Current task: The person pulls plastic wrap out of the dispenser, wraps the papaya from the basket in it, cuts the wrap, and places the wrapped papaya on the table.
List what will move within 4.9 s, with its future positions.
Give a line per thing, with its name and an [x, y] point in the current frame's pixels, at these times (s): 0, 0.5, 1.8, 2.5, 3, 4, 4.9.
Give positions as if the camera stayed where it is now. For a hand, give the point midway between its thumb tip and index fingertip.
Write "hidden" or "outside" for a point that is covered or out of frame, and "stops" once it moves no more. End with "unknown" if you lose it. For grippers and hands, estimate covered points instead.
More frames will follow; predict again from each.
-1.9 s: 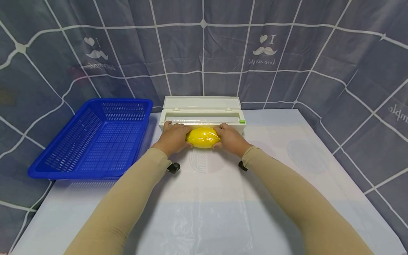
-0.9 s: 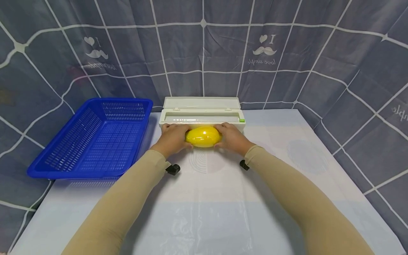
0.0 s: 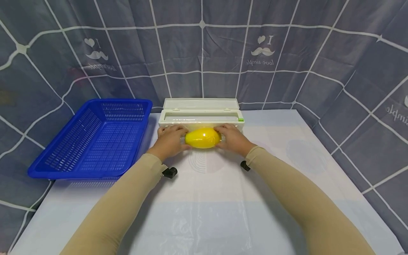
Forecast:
left hand: [188, 139] [186, 137] [179, 122] [189, 117] [204, 116] [225, 119] [239, 121]
right hand: [212, 137] [212, 137] [224, 129] [237, 118] stops

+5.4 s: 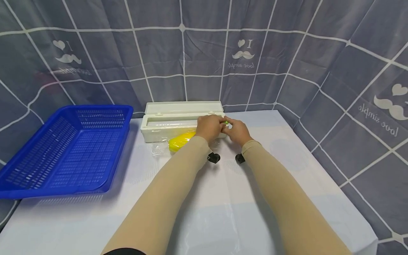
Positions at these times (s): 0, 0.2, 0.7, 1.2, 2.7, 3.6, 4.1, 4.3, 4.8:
green slide cutter: [226, 123] [226, 123] [223, 124] [220, 125] [196, 125] [187, 126] [177, 125] [170, 125] [155, 127]
left hand: [224, 122] [223, 122] [221, 123] [218, 123] [193, 126] [184, 126] [173, 126] [166, 127] [150, 127]

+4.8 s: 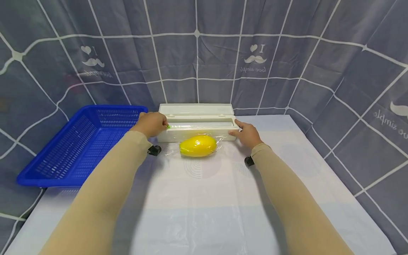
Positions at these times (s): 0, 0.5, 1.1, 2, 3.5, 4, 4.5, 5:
yellow papaya: [198, 146] [198, 146] [198, 146] [198, 146] [198, 146] [198, 146] [198, 146] [197, 160]
clear plastic wrap sheet: [198, 142] [198, 142] [198, 142] [194, 144] [195, 143] [196, 144] [195, 147] [200, 154]
green slide cutter: [168, 127] [157, 127] hidden hidden hidden hidden hidden [160, 125]
left hand: [163, 127] [154, 128] [168, 127] [165, 129] [166, 135] [168, 135] [172, 144] [189, 157]
right hand: [230, 125] [230, 125] [230, 124] [226, 126] [228, 129] [228, 130] [229, 132] [228, 136]

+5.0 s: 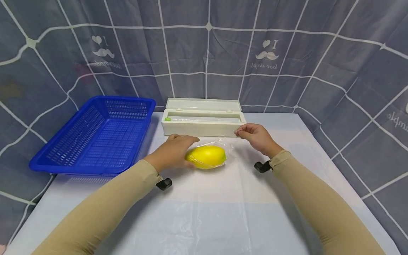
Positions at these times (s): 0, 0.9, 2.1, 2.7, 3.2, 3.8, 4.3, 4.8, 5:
left hand: [195, 153] [192, 152] [190, 153] [190, 149] [201, 147] [202, 147] [200, 151] [199, 150] [195, 149]
right hand: [236, 133] [237, 139] [215, 149] [215, 150] [216, 143] [219, 150] [219, 154] stops

